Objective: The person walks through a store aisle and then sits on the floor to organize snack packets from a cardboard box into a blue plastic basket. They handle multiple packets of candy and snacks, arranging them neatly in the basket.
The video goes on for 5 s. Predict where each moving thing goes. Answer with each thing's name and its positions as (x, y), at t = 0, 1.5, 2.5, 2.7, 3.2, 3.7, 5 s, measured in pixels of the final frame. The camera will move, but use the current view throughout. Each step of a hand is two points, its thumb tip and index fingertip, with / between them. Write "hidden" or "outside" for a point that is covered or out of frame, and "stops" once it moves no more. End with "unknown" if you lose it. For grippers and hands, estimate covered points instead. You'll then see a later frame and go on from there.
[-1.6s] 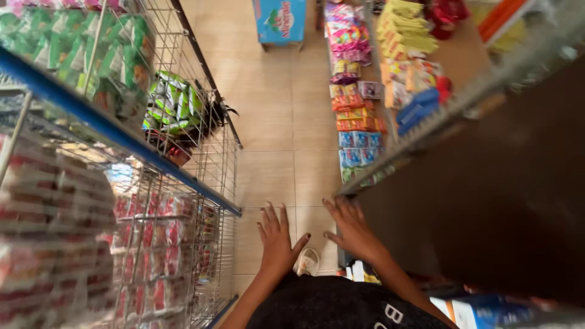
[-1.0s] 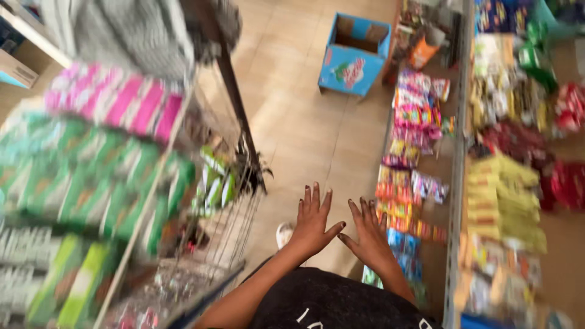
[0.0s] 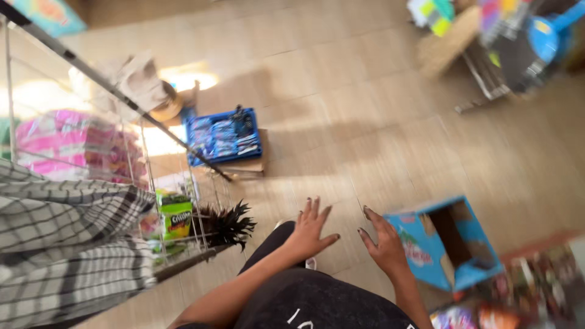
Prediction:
clear cup of blue pens: hidden (246, 120) (246, 120) (246, 120) (246, 120) (244, 115) (244, 66)
dark cup of assorted pens: (240, 117) (240, 117) (240, 117) (240, 117) (240, 117) (248, 107) (218, 58)
left hand: (336, 239)/(327, 206) (286, 75)/(258, 84) (263, 100)/(249, 122) (279, 103)/(266, 126) (260, 123)/(241, 130) (243, 129)/(228, 122) (247, 67)/(242, 78)
right hand: (360, 233)/(367, 210) (307, 14)/(291, 8) (251, 56)/(236, 62) (254, 70)/(236, 78) (254, 94)/(238, 104) (255, 111)/(239, 117) (228, 61)/(209, 68)

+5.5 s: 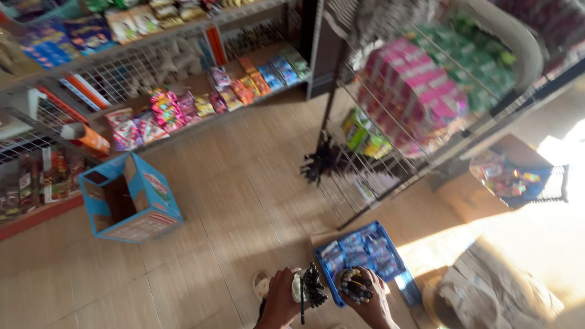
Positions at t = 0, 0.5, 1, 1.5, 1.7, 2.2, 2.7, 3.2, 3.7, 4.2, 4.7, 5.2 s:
clear cup of blue pens: (308, 287) (223, 247) (186, 249) (170, 181) (172, 145) (203, 93) (239, 42) (300, 38) (354, 2) outside outside outside
dark cup of assorted pens: (354, 285) (281, 233) (236, 212) (204, 151) (214, 124) (245, 100) (272, 54) (332, 27) (388, 2) outside outside outside
left hand: (313, 301)/(301, 271) (234, 262)/(218, 235) (201, 262)/(182, 242) (184, 197)/(165, 180) (186, 162)/(168, 141) (209, 114)/(200, 91) (239, 63)/(242, 42) (295, 57)/(298, 43) (352, 22)/(351, 10) outside outside outside
right hand: (342, 295)/(356, 265) (272, 247)/(281, 227) (232, 232)/(232, 213) (201, 169)/(206, 145) (209, 140)/(217, 120) (234, 113)/(251, 99) (261, 67)/(279, 56) (318, 36)/(337, 30) (373, 11)/(389, 6) outside outside outside

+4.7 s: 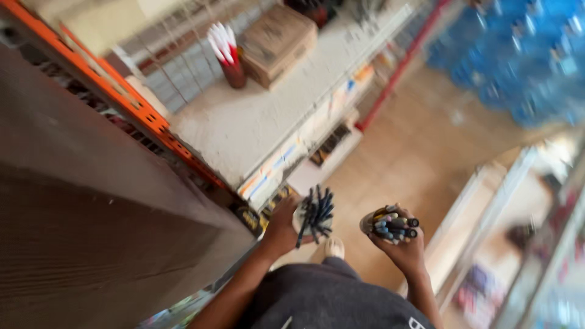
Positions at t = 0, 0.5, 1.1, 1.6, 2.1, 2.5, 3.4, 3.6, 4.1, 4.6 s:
clear cup of blue pens: (314, 215) (311, 202) (282, 165) (220, 98) (196, 71) (197, 73) hidden hidden hidden hidden
dark cup of assorted pens: (389, 225) (369, 152) (330, 125) (269, 82) (243, 72) (238, 72) hidden hidden hidden hidden
left hand: (320, 235)/(304, 201) (325, 211)/(289, 195) (301, 181)/(264, 164) (247, 118)/(215, 111) (225, 90)/(186, 83) (241, 109)/(195, 120) (269, 251)/(240, 288) (243, 297)/outside outside outside
right hand: (371, 235)/(387, 212) (359, 170)/(359, 139) (322, 151)/(317, 120) (264, 106)/(265, 82) (242, 96)/(240, 69) (259, 85)/(253, 41) (268, 249)/(241, 252) (244, 297)/(216, 307) outside outside

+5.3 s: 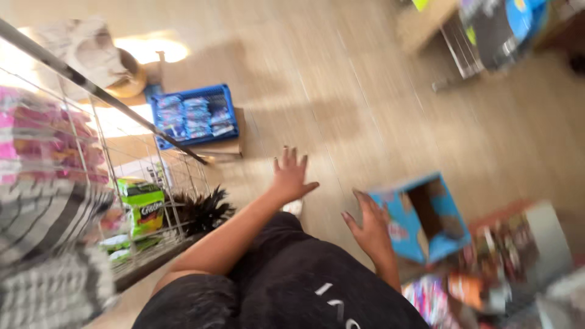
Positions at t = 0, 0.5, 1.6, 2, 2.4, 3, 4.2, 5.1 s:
left hand: (318, 187)/(304, 154) (347, 119)/(326, 96) (228, 23)/(204, 28) (210, 52)/(206, 73) (213, 46)/(210, 71) (163, 42)/(159, 67) (15, 59)/(7, 87) outside
right hand: (344, 211)/(357, 187) (392, 126)/(395, 109) outside outside outside/(141, 3) outside/(113, 8) outside outside

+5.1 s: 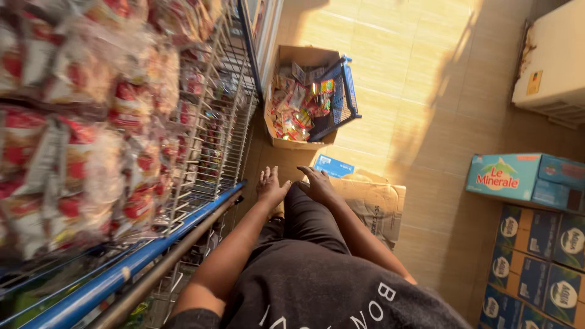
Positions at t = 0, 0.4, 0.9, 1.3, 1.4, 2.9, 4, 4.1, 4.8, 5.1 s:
empty blue plastic basket: (336, 99) (336, 99) (336, 99) (336, 99) (336, 99) (336, 99) (301, 140) (298, 139) (281, 147) (282, 151)
brown cardboard box of snacks: (302, 98) (302, 98) (302, 98) (302, 98) (302, 98) (293, 108) (289, 166) (294, 164) stops
left hand: (292, 180)/(275, 160) (281, 155)/(265, 144) (319, 142)/(303, 139) (302, 165)/(289, 149) (297, 164)/(286, 146) (279, 162)/(280, 161) (296, 184)/(283, 177) (304, 186)/(287, 175) (267, 217)/(249, 204) (246, 219)/(241, 213)
right hand: (292, 180)/(293, 159) (284, 152)/(282, 129) (331, 137)/(319, 125) (310, 150)/(307, 129) (310, 151)/(308, 131) (296, 172)/(300, 166) (299, 163)/(298, 161) (292, 167)/(288, 165) (330, 125)/(317, 131) (331, 155)/(324, 160)

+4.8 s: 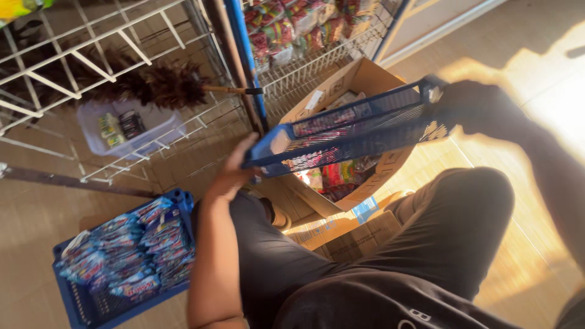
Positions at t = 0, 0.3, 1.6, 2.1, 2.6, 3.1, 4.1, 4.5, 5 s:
empty blue plastic basket: (346, 128) (342, 136) (277, 155) (265, 162) (267, 159) (271, 160) (270, 164) (279, 157) (278, 159)
pink and green snack packets: hidden hidden hidden hidden hidden hidden (363, 127) (359, 138) (302, 172)
left hand: (261, 162)/(255, 134) (235, 138)/(237, 140) (207, 159)/(201, 159) (201, 167)/(174, 159) (309, 201)/(305, 182) (315, 201)/(309, 187) (318, 203)/(301, 186) (314, 183)/(311, 166) (302, 173)/(305, 166)
right hand: (456, 117)/(430, 110) (424, 151)/(411, 146) (340, 177)/(324, 164) (329, 183)/(315, 171) (323, 185)/(313, 172) (356, 120)/(353, 103) (364, 127)/(369, 122) (366, 140)/(359, 138) (308, 169)/(305, 146)

